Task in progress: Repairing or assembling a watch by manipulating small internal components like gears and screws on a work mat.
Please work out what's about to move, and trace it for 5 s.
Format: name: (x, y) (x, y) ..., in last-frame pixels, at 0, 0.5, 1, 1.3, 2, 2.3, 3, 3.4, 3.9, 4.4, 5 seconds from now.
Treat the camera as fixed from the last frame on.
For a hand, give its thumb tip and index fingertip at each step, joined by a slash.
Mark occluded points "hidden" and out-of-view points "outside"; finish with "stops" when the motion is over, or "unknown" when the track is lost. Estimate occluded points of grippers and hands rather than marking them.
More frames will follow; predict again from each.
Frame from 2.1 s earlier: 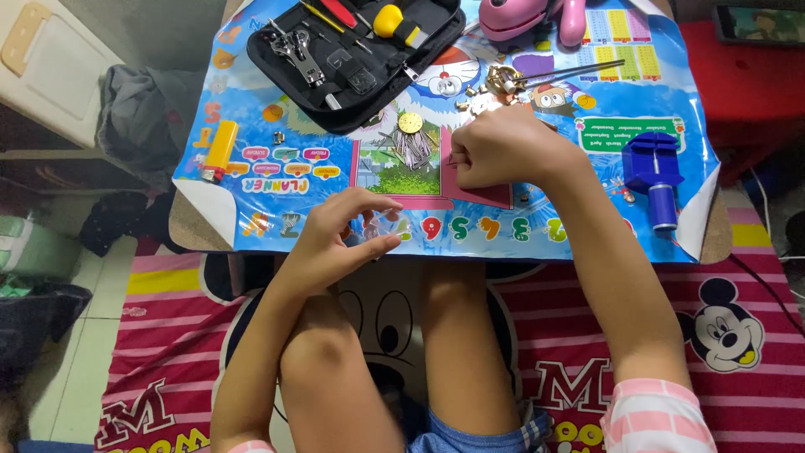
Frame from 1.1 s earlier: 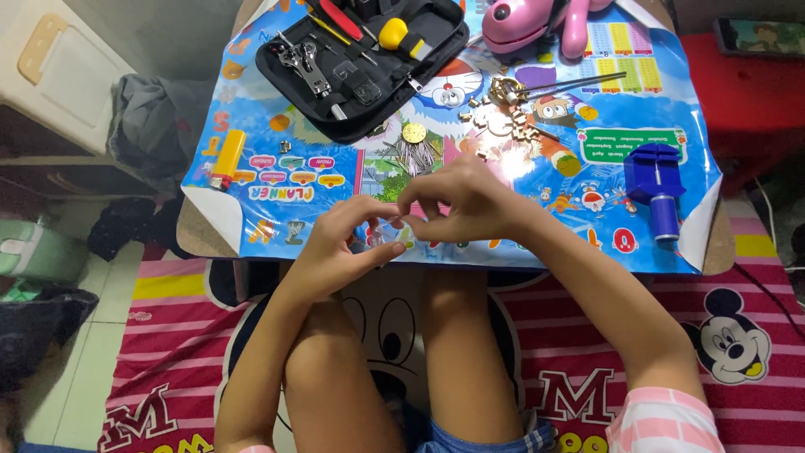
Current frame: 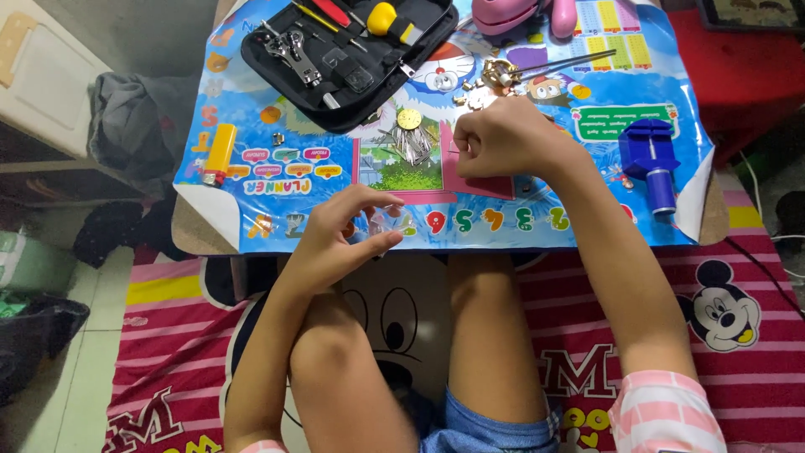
right hand: (467, 153)/(477, 153) (419, 216)/(413, 213) (463, 132)/(452, 125) (460, 139)/(453, 135) (440, 151)/(441, 152) (403, 206)/(400, 211) (425, 156)/(417, 150) (423, 154)/(417, 149) (410, 143)/(401, 142) (404, 201)/(395, 201) (403, 204)/(393, 202)

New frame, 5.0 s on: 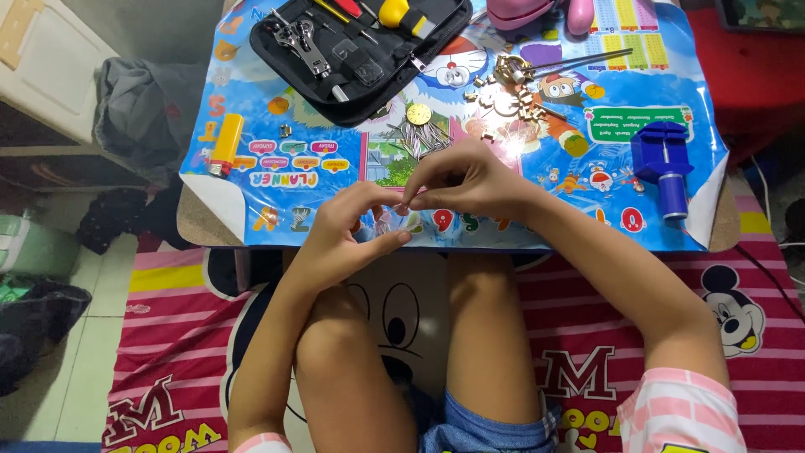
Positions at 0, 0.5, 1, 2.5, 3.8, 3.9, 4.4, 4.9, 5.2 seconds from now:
right hand: (412, 203)/(402, 200) (418, 185)/(397, 190) (445, 165)/(440, 161) (417, 153)/(404, 157) (412, 165)/(403, 170) (410, 180)/(401, 180) (403, 197)/(393, 202) stops

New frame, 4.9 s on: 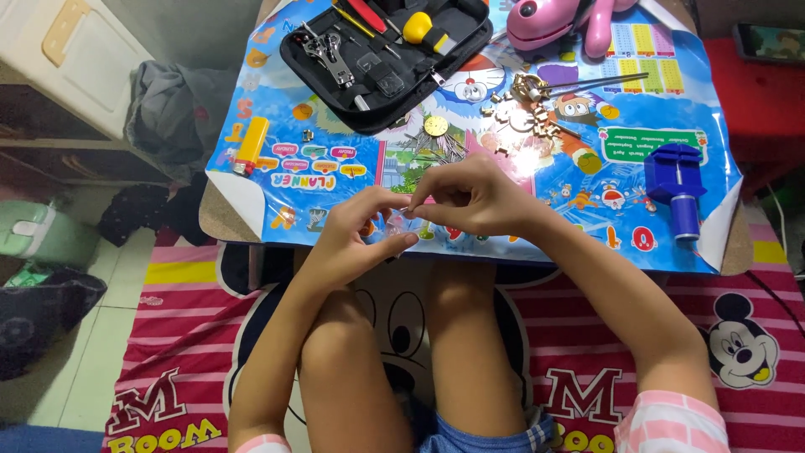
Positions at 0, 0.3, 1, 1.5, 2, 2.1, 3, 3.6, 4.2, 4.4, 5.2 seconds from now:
small clear plastic bag: (396, 223) (396, 223) (352, 197) (343, 191) (357, 198) (366, 199) (354, 201) (353, 197) (338, 193) (295, 201) (313, 204)
left hand: (418, 241)/(418, 205) (419, 240)/(417, 205) (359, 184)/(359, 162) (345, 180)/(338, 157) (391, 202)/(377, 174) (396, 209)/(381, 177) (368, 194)/(358, 165) (375, 197)/(365, 168) (359, 186)/(347, 164) (321, 184)/(293, 166) (341, 195)/(313, 172)
right hand: (423, 209)/(414, 212) (423, 211)/(412, 211) (422, 166)/(402, 144) (366, 196)/(375, 194) (380, 150)/(374, 155) (382, 170)/(371, 172) (393, 198)/(383, 191) (390, 167)/(387, 162) (396, 137)/(365, 138) (366, 156)/(353, 154) (333, 175)/(342, 174)

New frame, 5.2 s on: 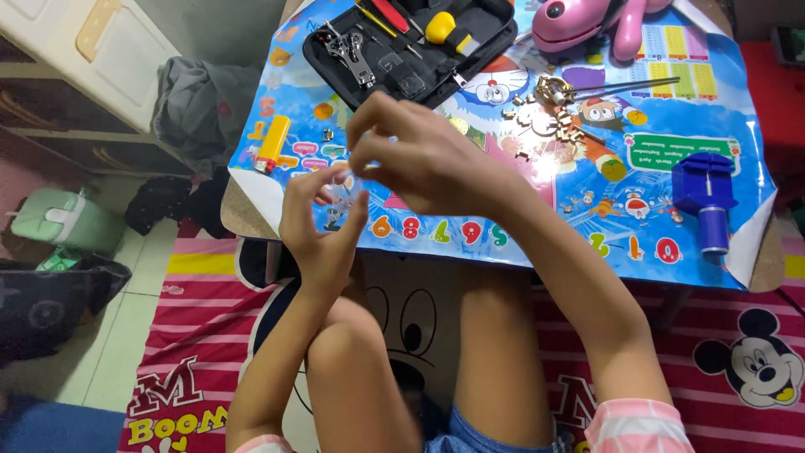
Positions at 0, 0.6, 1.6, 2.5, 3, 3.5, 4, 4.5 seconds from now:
small clear plastic bag: (337, 199) (319, 185) (310, 187) (318, 188) (319, 189) (318, 187) (337, 188) (406, 200)
left hand: (365, 191)/(339, 167) (347, 181)/(318, 157) (336, 181)/(311, 158) (345, 180)/(319, 153) (346, 182)/(320, 156) (343, 182)/(320, 156) (359, 191)/(338, 162) (428, 205)/(412, 169)
right hand: (360, 172)/(369, 172) (367, 141)/(367, 136) (337, 122)/(338, 127) (327, 151)/(332, 153) (317, 156)/(331, 154) (326, 152)/(330, 160) (456, 139)/(453, 133) (467, 182)/(465, 171)

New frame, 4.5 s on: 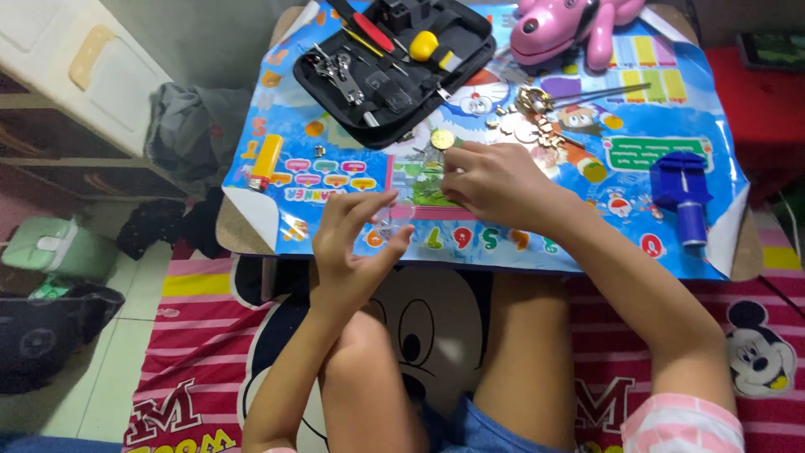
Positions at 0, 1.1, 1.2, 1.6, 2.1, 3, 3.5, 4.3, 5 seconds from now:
small clear plastic bag: (392, 219) (412, 221) (395, 208) (385, 213) (386, 217) (398, 217) (399, 218) stops
left hand: (414, 223)/(395, 191) (433, 231)/(421, 193) (415, 219)/(399, 183) (408, 218)/(389, 181) (408, 221)/(389, 181) (423, 227)/(408, 189) (422, 228)/(407, 191) (422, 232)/(409, 194) (424, 231)/(413, 197)
right hand: (452, 199)/(449, 188) (449, 187)/(441, 196) (453, 183)/(444, 189) (445, 200)/(442, 184) (439, 196)/(445, 185) (428, 187)/(429, 181) (442, 177)/(440, 176) (451, 194)/(455, 182) (448, 197)/(465, 197)

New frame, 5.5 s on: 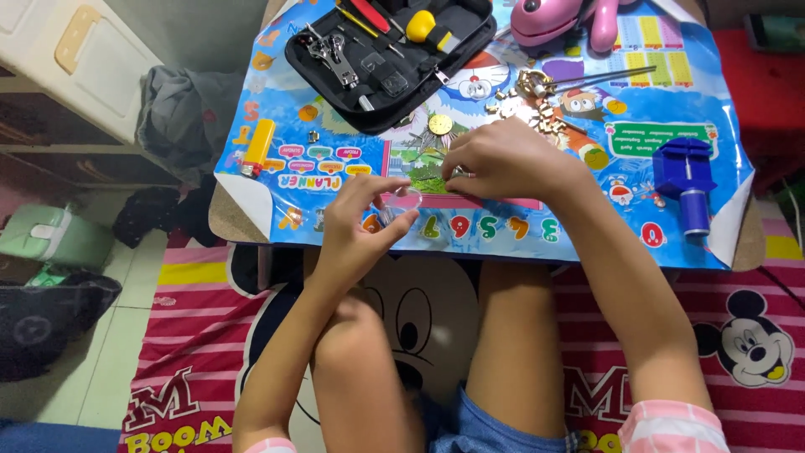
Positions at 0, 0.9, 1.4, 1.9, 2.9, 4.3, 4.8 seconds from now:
small clear plastic bag: (398, 205) (394, 210) (381, 204) (391, 207) (394, 205) (400, 209) (390, 208)
left hand: (419, 214)/(410, 181) (421, 216)/(410, 182) (405, 205)/(391, 171) (414, 215)/(403, 177) (417, 220)/(407, 178) (421, 223)/(414, 184) (417, 219)/(407, 180)
right hand: (453, 179)/(458, 180) (424, 193)/(417, 194) (433, 181)/(426, 173) (418, 196)/(429, 193) (437, 173)/(440, 171) (432, 191)/(433, 194) (428, 163)/(427, 176)

